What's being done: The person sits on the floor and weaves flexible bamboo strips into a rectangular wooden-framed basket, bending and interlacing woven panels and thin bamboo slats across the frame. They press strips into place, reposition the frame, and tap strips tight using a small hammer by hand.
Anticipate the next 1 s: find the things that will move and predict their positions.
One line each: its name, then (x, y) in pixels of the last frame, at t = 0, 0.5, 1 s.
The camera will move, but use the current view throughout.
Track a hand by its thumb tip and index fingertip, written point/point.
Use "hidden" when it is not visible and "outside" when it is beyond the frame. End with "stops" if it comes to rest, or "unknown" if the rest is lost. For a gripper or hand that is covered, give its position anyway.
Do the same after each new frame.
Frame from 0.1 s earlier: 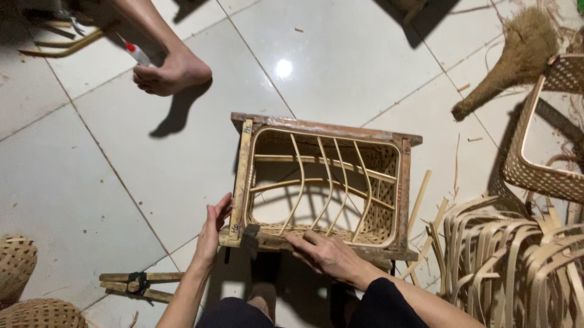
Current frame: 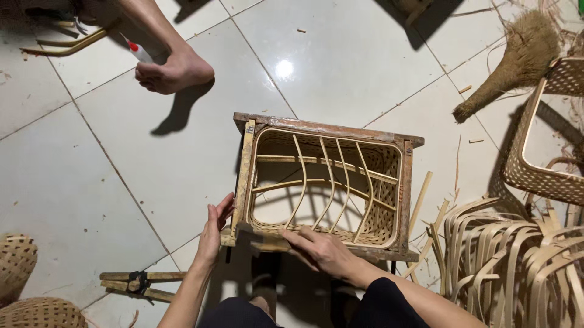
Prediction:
small hammer: (268, 237) (280, 181) (297, 134)
left hand: (210, 205)/(232, 195) (249, 218)/(237, 194) (247, 216)/(234, 192)
right hand: (291, 249)/(279, 229) (299, 200)/(293, 177) (311, 152)/(308, 129)

